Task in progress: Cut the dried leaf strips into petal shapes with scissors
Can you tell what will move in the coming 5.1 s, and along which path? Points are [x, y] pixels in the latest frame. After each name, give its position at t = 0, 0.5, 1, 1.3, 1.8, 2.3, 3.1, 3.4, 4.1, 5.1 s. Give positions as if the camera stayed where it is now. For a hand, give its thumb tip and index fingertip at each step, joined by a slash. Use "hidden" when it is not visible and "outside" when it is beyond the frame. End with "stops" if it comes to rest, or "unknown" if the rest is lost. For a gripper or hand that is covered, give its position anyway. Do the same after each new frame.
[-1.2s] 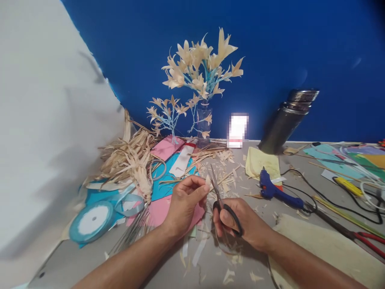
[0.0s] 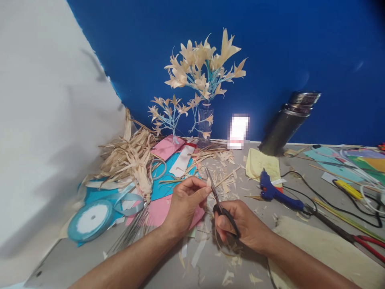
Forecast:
black-handled scissors: [218, 202] [218, 203] [218, 203] [223, 196] [226, 191] [220, 202] [232, 188] [239, 188] [239, 189] [234, 186]
small dried leaf piece: [209, 183] [209, 184] [209, 185] [211, 186] [215, 189] [211, 185] [215, 192] [221, 199] [225, 206] [222, 202]
left hand: [213, 189]/[207, 191] [214, 190]/[207, 192] [213, 191]/[205, 192] [214, 193]/[207, 193] [220, 195]/[211, 195] [215, 191]/[208, 193] [217, 198]/[210, 197] [222, 200]/[215, 202] [227, 207]/[220, 209] [226, 202]/[217, 208]
right hand: [216, 220]/[222, 233] [216, 221]/[223, 234] [210, 220]/[221, 227] [213, 210]/[223, 219] [227, 201]/[221, 216] [221, 217]/[222, 233] [218, 201]/[223, 206] [222, 202]/[224, 196] [227, 203]/[227, 199] [225, 207]/[226, 197]

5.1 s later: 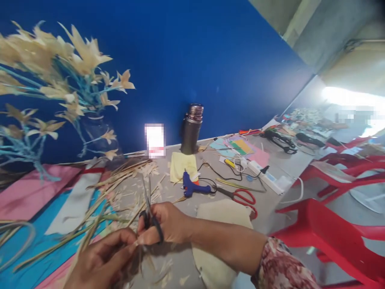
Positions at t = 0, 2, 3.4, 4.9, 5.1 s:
black-handled scissors: [149, 214] [171, 183] [162, 205] stops
small dried leaf piece: [136, 242] hidden hidden [136, 228] [139, 224]
left hand: [141, 239]/[135, 250] [91, 233]/[90, 247] [132, 244]/[135, 246] [140, 227]/[134, 236] [142, 228]/[137, 233]
right hand: [135, 251]/[141, 232] [158, 197]/[162, 197] [149, 224]/[151, 218] [143, 226]/[148, 216] [145, 222]/[149, 216]

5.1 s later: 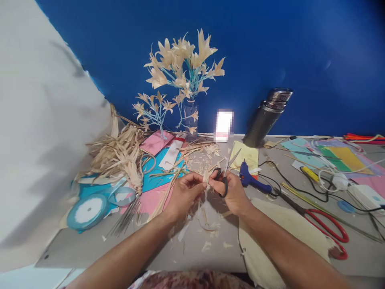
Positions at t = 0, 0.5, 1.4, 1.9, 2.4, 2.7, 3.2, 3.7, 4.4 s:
black-handled scissors: [224, 176] [220, 176] [201, 190] [201, 190] [201, 190] [201, 190] [201, 190] [208, 182] [223, 179]
small dried leaf piece: [206, 181] [207, 183] [193, 173] [193, 172] [192, 173] [192, 174] [192, 173] [194, 177] [205, 188]
left hand: [209, 184]/[204, 186] [210, 187]/[206, 190] [197, 178]/[194, 182] [196, 176]/[193, 181] [197, 177]/[192, 182] [195, 178]/[192, 182] [197, 177]/[192, 182] [199, 182]/[193, 186] [203, 188]/[200, 189]
right hand: [209, 182]/[212, 180] [208, 184]/[211, 181] [196, 198]/[205, 213] [195, 199]/[206, 211] [195, 200]/[208, 212] [196, 200]/[209, 213] [195, 200]/[208, 213] [201, 190]/[204, 200] [207, 186]/[210, 183]

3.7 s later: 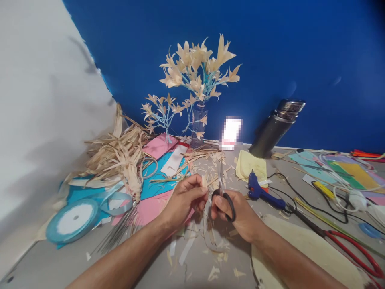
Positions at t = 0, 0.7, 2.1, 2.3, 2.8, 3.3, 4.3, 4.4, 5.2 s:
black-handled scissors: [220, 190] [236, 188] [220, 208] [220, 209] [221, 210] [221, 211] [221, 211] [220, 211] [222, 215]
small dried leaf piece: [205, 183] [215, 197] [203, 192] [204, 193] [205, 193] [203, 194] [201, 193] [200, 193] [198, 196]
left hand: [210, 190]/[203, 194] [214, 198]/[209, 198] [201, 192]/[198, 193] [203, 193]/[200, 193] [204, 192]/[201, 193] [201, 193]/[201, 194] [199, 193]/[200, 192] [198, 192]/[199, 191] [198, 195]/[192, 195]
right hand: [213, 199]/[214, 212] [218, 195]/[221, 192] [223, 224]/[227, 234] [223, 227]/[226, 235] [224, 227]/[226, 234] [228, 229]/[227, 237] [222, 232]/[231, 239] [221, 232]/[232, 238] [221, 237]/[234, 244]

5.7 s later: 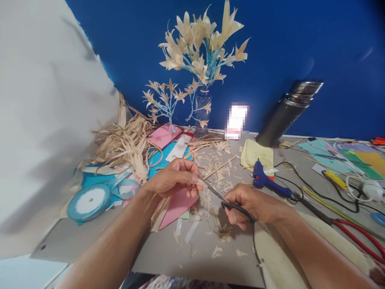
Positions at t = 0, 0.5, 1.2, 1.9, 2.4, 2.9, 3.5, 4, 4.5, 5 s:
black-handled scissors: [224, 201] [224, 180] [217, 186] [216, 185] [217, 185] [216, 185] [217, 186] [219, 183] [219, 185] [239, 175]
small dried leaf piece: [201, 182] [205, 165] [209, 165] [210, 169] [210, 168] [210, 170] [210, 169] [207, 167] [208, 166] [216, 175]
left hand: [200, 182]/[194, 181] [204, 168]/[198, 170] [213, 171]/[204, 171] [214, 174]/[207, 174] [213, 174]/[206, 175] [213, 175]/[207, 176] [213, 175]/[206, 176] [209, 174]/[203, 175] [211, 172]/[204, 173] [217, 178]/[212, 179]
right hand: [223, 220]/[238, 226] [221, 193]/[226, 205] [217, 194]/[214, 213] [217, 198]/[217, 212] [217, 196]/[213, 207] [215, 196]/[210, 205] [216, 196]/[209, 204] [218, 193]/[222, 212] [218, 193]/[219, 213] [221, 182]/[222, 178]

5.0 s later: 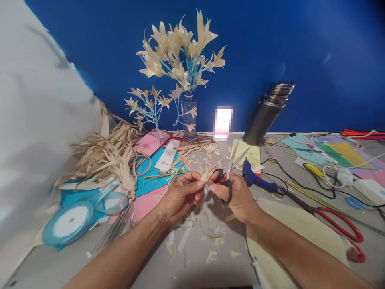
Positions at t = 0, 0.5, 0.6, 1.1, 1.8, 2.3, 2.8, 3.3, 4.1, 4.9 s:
black-handled scissors: [227, 177] [226, 179] [226, 178] [230, 178] [226, 175] [223, 179] [208, 187] [204, 192] [203, 193] [219, 181]
small dried leaf piece: [205, 179] [208, 183] [208, 185] [207, 184] [206, 182] [205, 183] [192, 174] [191, 173] [186, 168] [195, 175]
left hand: [205, 183]/[201, 184] [212, 189]/[205, 188] [212, 190]/[206, 190] [211, 189]/[205, 191] [209, 185]/[205, 186] [210, 190]/[205, 190] [196, 175]/[192, 182] [195, 174]/[186, 181] [192, 174]/[186, 179] [198, 179]/[192, 179]
right hand: [210, 186]/[211, 182] [209, 189]/[212, 184] [209, 190]/[212, 184] [210, 188]/[215, 185] [210, 185]/[212, 181] [209, 190]/[212, 185] [200, 203]/[204, 203] [196, 210]/[207, 212] [196, 210]/[211, 217] [202, 192]/[205, 188]

